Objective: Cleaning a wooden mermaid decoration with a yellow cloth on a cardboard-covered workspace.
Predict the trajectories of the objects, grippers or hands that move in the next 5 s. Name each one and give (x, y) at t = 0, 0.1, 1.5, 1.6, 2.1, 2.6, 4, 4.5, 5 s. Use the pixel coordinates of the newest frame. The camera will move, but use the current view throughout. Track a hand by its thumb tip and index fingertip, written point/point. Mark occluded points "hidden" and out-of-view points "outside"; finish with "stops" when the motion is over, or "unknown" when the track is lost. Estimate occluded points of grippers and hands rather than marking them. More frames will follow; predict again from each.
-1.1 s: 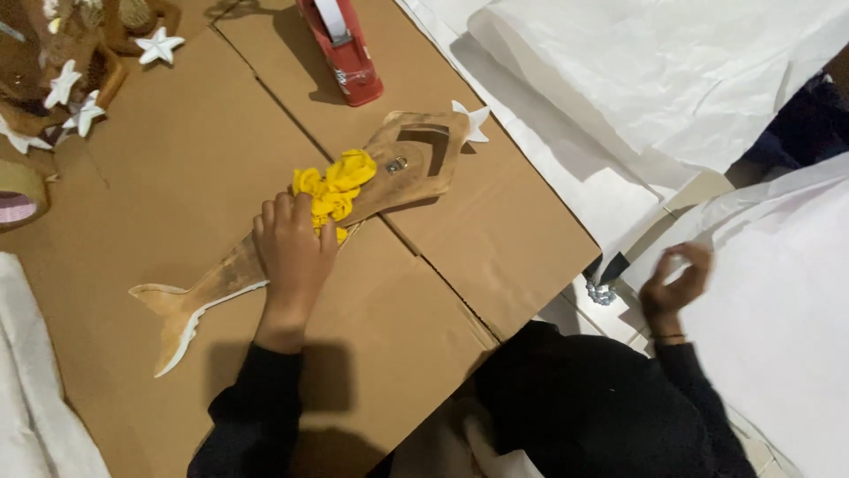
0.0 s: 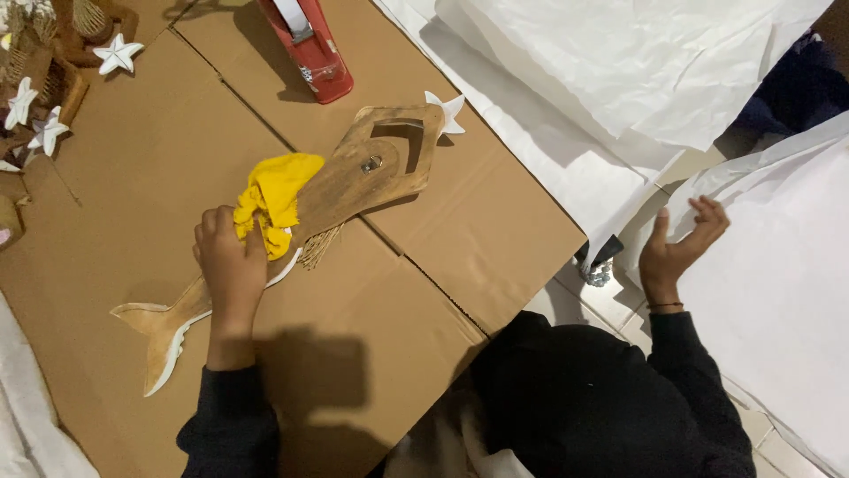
yellow cloth: (275, 199) (275, 206) (292, 198) (300, 201) (262, 216) (250, 232) hidden (358, 153) (418, 86)
left hand: (253, 219)/(239, 217) (256, 225)/(244, 218) (285, 249)/(276, 197) (298, 242)/(292, 202) (273, 236)/(259, 243) (235, 220)/(239, 238) (305, 233)/(265, 225) (312, 227)/(251, 221) (314, 226)/(251, 221)
right hand: (666, 209)/(690, 201) (679, 203)/(703, 194) (595, 215)/(599, 193) (600, 207)/(602, 187) (526, 192)/(535, 162) (325, 241)/(295, 209) unknown

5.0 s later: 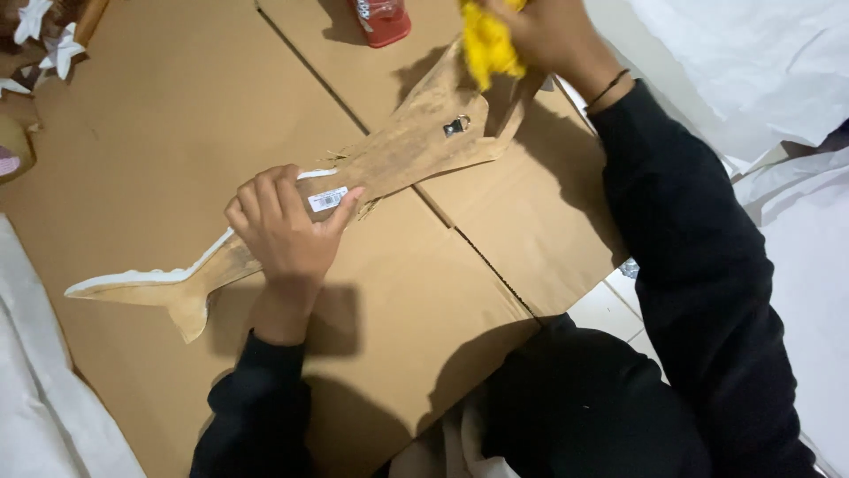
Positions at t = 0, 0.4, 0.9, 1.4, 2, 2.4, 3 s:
wooden mermaid decoration: (344, 189) (345, 185) (344, 186) (342, 179) (341, 166) stops
yellow cloth: (491, 40) (468, 69) (492, 39) outside (488, 125) (488, 125) (386, 165)
left hand: (362, 187)/(295, 174) (364, 184)/(295, 172) (366, 187)/(293, 172) (352, 185)/(298, 182) (348, 191)/(319, 166) (356, 192)/(323, 147) (348, 192)/(322, 149)
right hand: (478, 12)/outside (453, 52)/(461, 27) (471, 43)/(484, 1) outside (472, 150)/(472, 99) (480, 130)/(469, 101) (372, 173)/(368, 130)

